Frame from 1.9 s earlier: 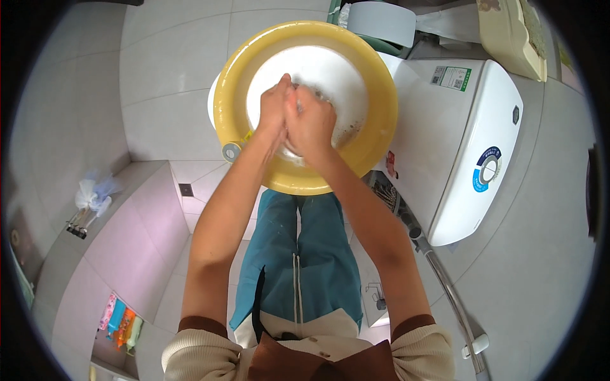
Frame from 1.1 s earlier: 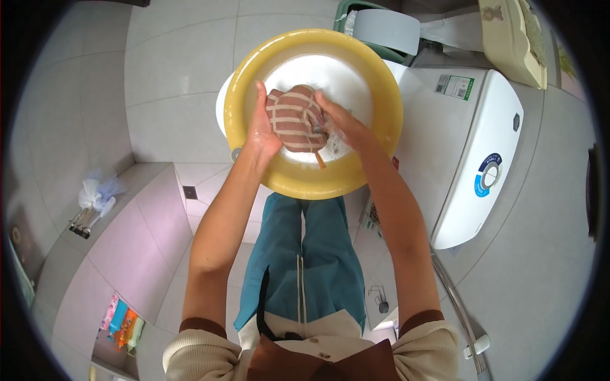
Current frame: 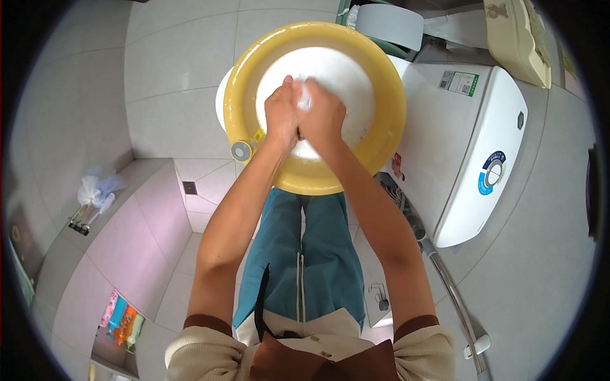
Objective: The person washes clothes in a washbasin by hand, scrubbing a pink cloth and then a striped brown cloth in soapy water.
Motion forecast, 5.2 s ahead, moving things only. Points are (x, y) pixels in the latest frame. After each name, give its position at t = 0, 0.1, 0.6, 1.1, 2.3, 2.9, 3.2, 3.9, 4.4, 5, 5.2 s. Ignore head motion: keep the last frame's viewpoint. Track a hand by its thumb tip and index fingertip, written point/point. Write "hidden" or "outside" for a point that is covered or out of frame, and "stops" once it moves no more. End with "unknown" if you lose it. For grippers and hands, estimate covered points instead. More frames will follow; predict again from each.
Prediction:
striped brown cloth: (301, 114) (303, 122) (291, 123) (296, 131) (301, 124) (302, 113) (306, 121) (282, 102) (303, 121) (302, 133) (301, 132)
left hand: (288, 76)/(301, 94) (294, 76)/(306, 90) (290, 81)/(302, 88) (291, 77)/(303, 89) (293, 84)/(304, 91) (289, 102)/(286, 99) (294, 107)/(285, 104) (283, 80)/(295, 88) (294, 87)/(307, 96) (293, 93)/(306, 97) (291, 88)/(302, 94)
right hand: (293, 93)/(303, 96) (298, 85)/(306, 90) (288, 94)/(295, 105) (288, 97)/(295, 100) (298, 85)/(304, 95) (316, 92)/(326, 95) (321, 101)/(333, 100) (274, 92)/(285, 97) (306, 77)/(311, 88) (290, 80)/(297, 90) (296, 79)/(300, 88)

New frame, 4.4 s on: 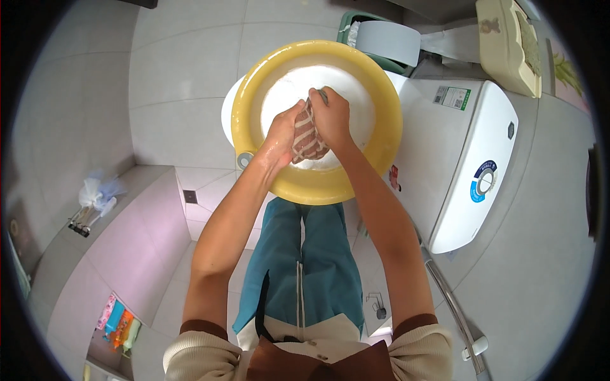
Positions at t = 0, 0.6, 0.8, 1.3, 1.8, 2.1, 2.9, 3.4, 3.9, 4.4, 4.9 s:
striped brown cloth: (309, 134) (307, 146) (306, 144) (308, 135) (309, 130) (315, 128) (315, 124) (303, 132) (314, 119) (320, 122) (302, 128)
left hand: (302, 102)/(313, 111) (300, 108)/(312, 112) (298, 102)/(309, 109) (296, 101)/(309, 112) (296, 109)/(295, 110) (295, 119)/(291, 117) (308, 90)/(317, 102) (299, 91)/(309, 105) (324, 138)/(324, 116) (323, 134)/(317, 132) (311, 119)/(309, 112)
right hand: (313, 93)/(316, 103) (299, 95)/(304, 105) (304, 95)/(307, 103) (319, 86)/(313, 100) (321, 114)/(324, 105) (325, 117)/(335, 111) (313, 99)/(316, 106) (305, 106)/(304, 110) (306, 109)/(311, 106) (328, 89)/(325, 99) (317, 110)/(311, 117)

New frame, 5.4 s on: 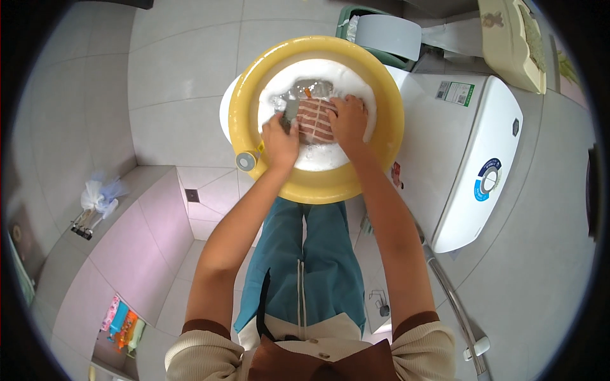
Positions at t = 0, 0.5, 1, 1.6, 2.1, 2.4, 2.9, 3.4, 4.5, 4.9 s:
striped brown cloth: (313, 120) (315, 124) (316, 125) (313, 131) (313, 124) (284, 127) (315, 133) (307, 140) (313, 137) (304, 137)
left hand: (296, 124)/(280, 114) (295, 107)/(295, 109) (300, 89)/(310, 103) (298, 93)/(311, 100) (296, 96)/(308, 103) (283, 97)/(289, 104) (301, 98)/(310, 106) (302, 113)/(306, 122) (304, 98)/(314, 106) (306, 92)/(312, 107)
right hand: (329, 112)/(334, 101) (326, 114)/(333, 113) (311, 95)/(312, 102) (307, 94)/(307, 103) (322, 88)/(320, 105) (289, 120)/(295, 127) (309, 96)/(309, 106) (317, 102)/(313, 115) (310, 95)/(316, 101) (308, 98)/(308, 108)

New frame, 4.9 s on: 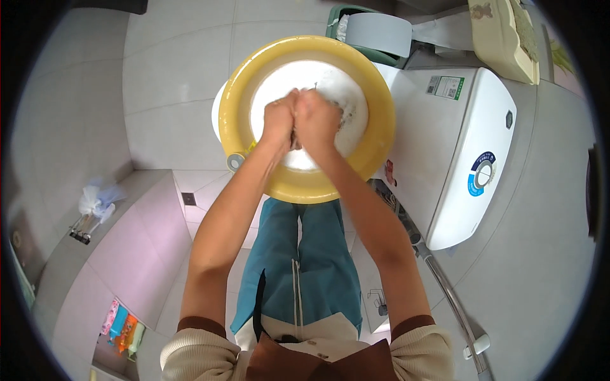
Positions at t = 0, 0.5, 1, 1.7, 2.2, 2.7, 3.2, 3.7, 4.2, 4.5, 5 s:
striped brown cloth: (295, 136) (298, 125) (299, 126) (300, 132) (302, 130) (305, 131) (284, 126) (286, 132) (299, 138) (294, 128) (313, 118)
left hand: (297, 91)/(303, 105) (279, 96)/(288, 117) (293, 96)/(299, 113) (290, 98)/(298, 118) (291, 119)/(283, 116) (295, 91)/(307, 105) (289, 83)/(298, 100) (285, 89)/(298, 100) (292, 93)/(306, 103) (272, 86)/(287, 98) (323, 139)/(320, 130)
right hand: (299, 96)/(300, 106) (314, 89)/(304, 106) (299, 89)/(302, 102) (310, 93)/(308, 105) (315, 114)/(322, 112) (302, 93)/(311, 98) (294, 97)/(296, 106) (291, 103)/(296, 111) (301, 92)/(306, 100) (289, 111)/(296, 110) (311, 83)/(316, 91)

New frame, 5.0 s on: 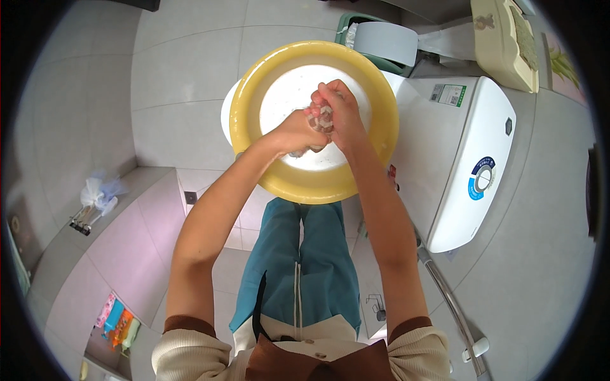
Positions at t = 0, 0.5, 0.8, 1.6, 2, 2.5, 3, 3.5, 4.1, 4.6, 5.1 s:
striped brown cloth: (320, 121) (315, 120) (290, 108) (310, 131) (303, 145) (302, 140) (313, 130) (310, 131) (294, 143) (312, 138) (289, 115)
left hand: (329, 141)/(326, 132) (318, 126)/(310, 120) (306, 104)/(306, 103) (305, 144)/(304, 121) (307, 112)/(298, 114) (302, 87)/(308, 102) (302, 91)/(313, 106) (291, 88)/(301, 106) (290, 90)/(298, 107) (298, 99)/(308, 109) (281, 91)/(284, 106)
right hand: (320, 87)/(324, 95) (317, 92)/(320, 97) (319, 102)/(314, 101) (318, 135)/(316, 117) (317, 132)/(322, 127) (306, 107)/(312, 113) (317, 95)/(318, 107) (321, 99)/(319, 113) (296, 107)/(301, 117) (315, 94)/(318, 106) (302, 114)/(310, 117)

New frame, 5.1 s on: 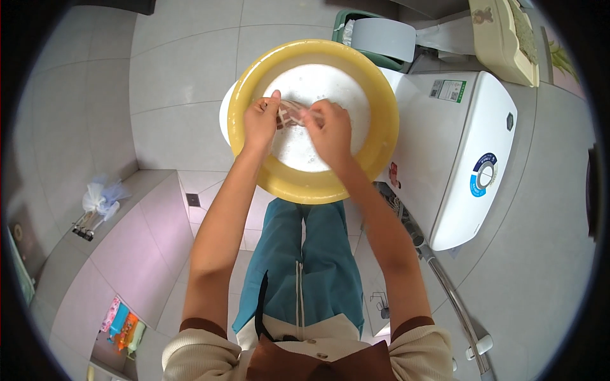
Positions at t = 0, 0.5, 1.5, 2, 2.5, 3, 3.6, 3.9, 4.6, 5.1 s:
striped brown cloth: (290, 114) (295, 138) (307, 138) (312, 128) (307, 133) (313, 132) (321, 131) (315, 129) (298, 114) (320, 124)
left hand: (282, 90)/(285, 105) (297, 97)/(304, 105) (296, 116)/(286, 120) (304, 89)/(314, 96) (306, 89)/(315, 98) (300, 90)/(308, 99) (303, 93)/(317, 107) (292, 116)/(288, 110) (294, 91)/(300, 100) (306, 85)/(318, 98)
right hand: (303, 113)/(312, 116) (294, 104)/(298, 111) (324, 116)/(332, 117) (309, 90)/(314, 99) (311, 92)/(311, 98) (298, 107)/(305, 114) (334, 89)/(328, 103) (334, 105)/(335, 107) (297, 113)/(307, 112) (332, 93)/(336, 95)

